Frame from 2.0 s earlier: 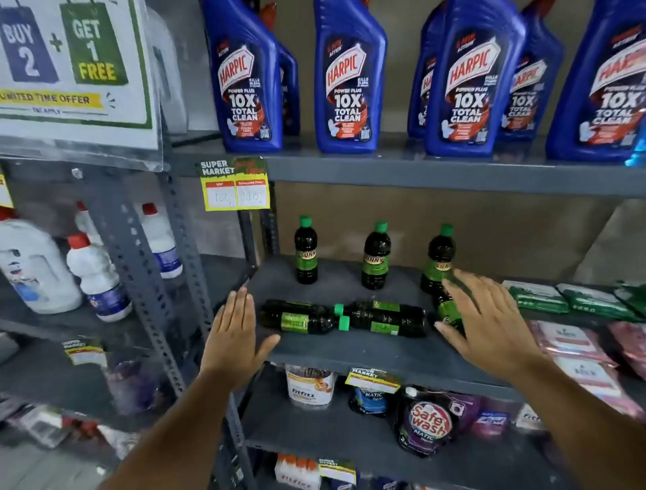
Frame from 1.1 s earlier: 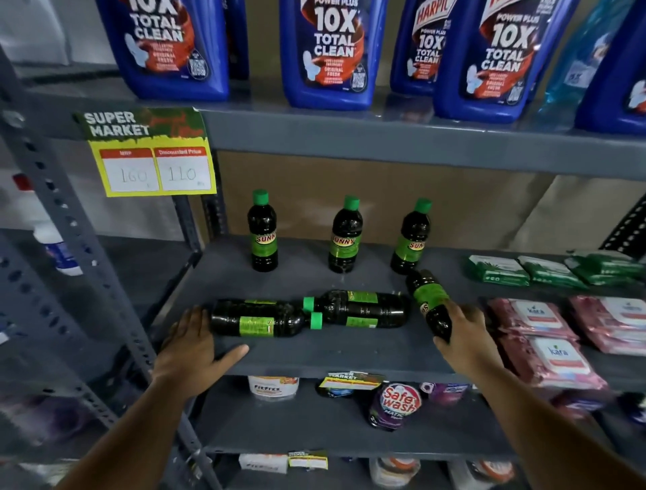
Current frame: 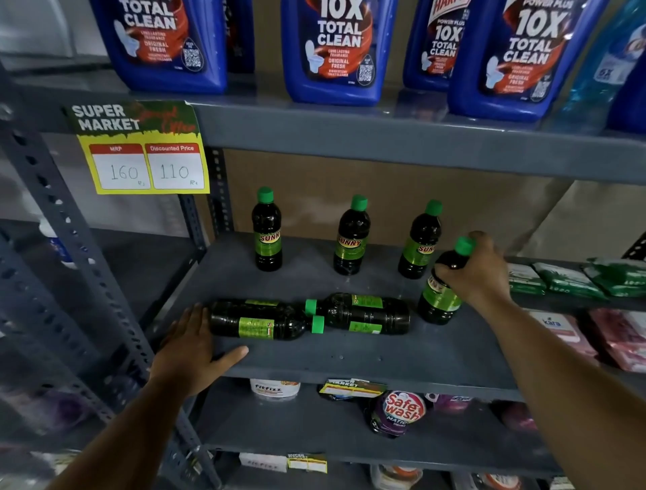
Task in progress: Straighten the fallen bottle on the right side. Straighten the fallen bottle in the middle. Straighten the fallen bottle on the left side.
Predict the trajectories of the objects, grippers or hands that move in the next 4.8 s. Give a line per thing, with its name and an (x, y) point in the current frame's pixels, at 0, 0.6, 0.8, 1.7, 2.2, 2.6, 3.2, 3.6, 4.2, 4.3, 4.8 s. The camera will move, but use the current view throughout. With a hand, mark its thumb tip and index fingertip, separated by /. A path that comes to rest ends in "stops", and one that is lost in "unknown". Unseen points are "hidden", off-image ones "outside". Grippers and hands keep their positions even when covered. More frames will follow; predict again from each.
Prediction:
dark Sunny bottle with green cap: (363, 313) (363, 313) (363, 313) (358, 308) (361, 276) (361, 274) (358, 271) (350, 269) stops
dark Sunny bottle with green cap: (262, 319) (262, 319) (262, 319) (262, 319) (262, 319) (262, 319) (262, 319) (264, 320) (270, 289) (270, 285) (275, 284)
right hand: (436, 268)/(469, 238) (446, 277)/(452, 270) (439, 282)/(448, 267) (365, 325)/(364, 282) (350, 297)/(373, 275) (345, 297)/(373, 274) (340, 296)/(371, 271) (300, 341)/(302, 305) (265, 254)/(267, 231) (257, 248)/(263, 224) (265, 320)/(278, 282)

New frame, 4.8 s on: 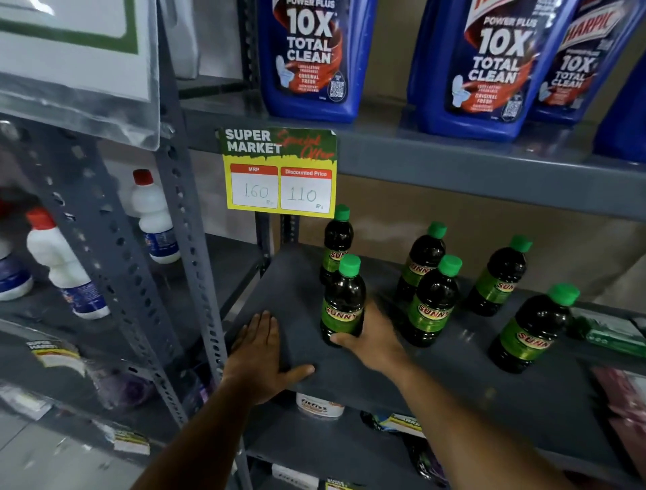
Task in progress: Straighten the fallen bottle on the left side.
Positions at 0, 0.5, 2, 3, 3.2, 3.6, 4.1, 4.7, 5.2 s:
dark Sunny bottle with green cap: (532, 330) (532, 330) (532, 330) (532, 330) (532, 330) (532, 330) (526, 323) (537, 362) (545, 373)
dark Sunny bottle with green cap: (432, 304) (432, 304) (432, 304) (427, 326) (429, 344) stops
dark Sunny bottle with green cap: (343, 303) (339, 294) (325, 330) stops
left hand: (311, 366)/(272, 313) (307, 356)/(272, 313) (289, 342)/(271, 314) stops
right hand: (332, 339)/(346, 301) (323, 334)/(342, 301) (311, 370)/(329, 334) (400, 359)/(429, 334) (400, 380)/(427, 350) (449, 363)/(489, 346) (488, 338)/(524, 331) (490, 386)/(525, 370) (494, 397)/(532, 382)

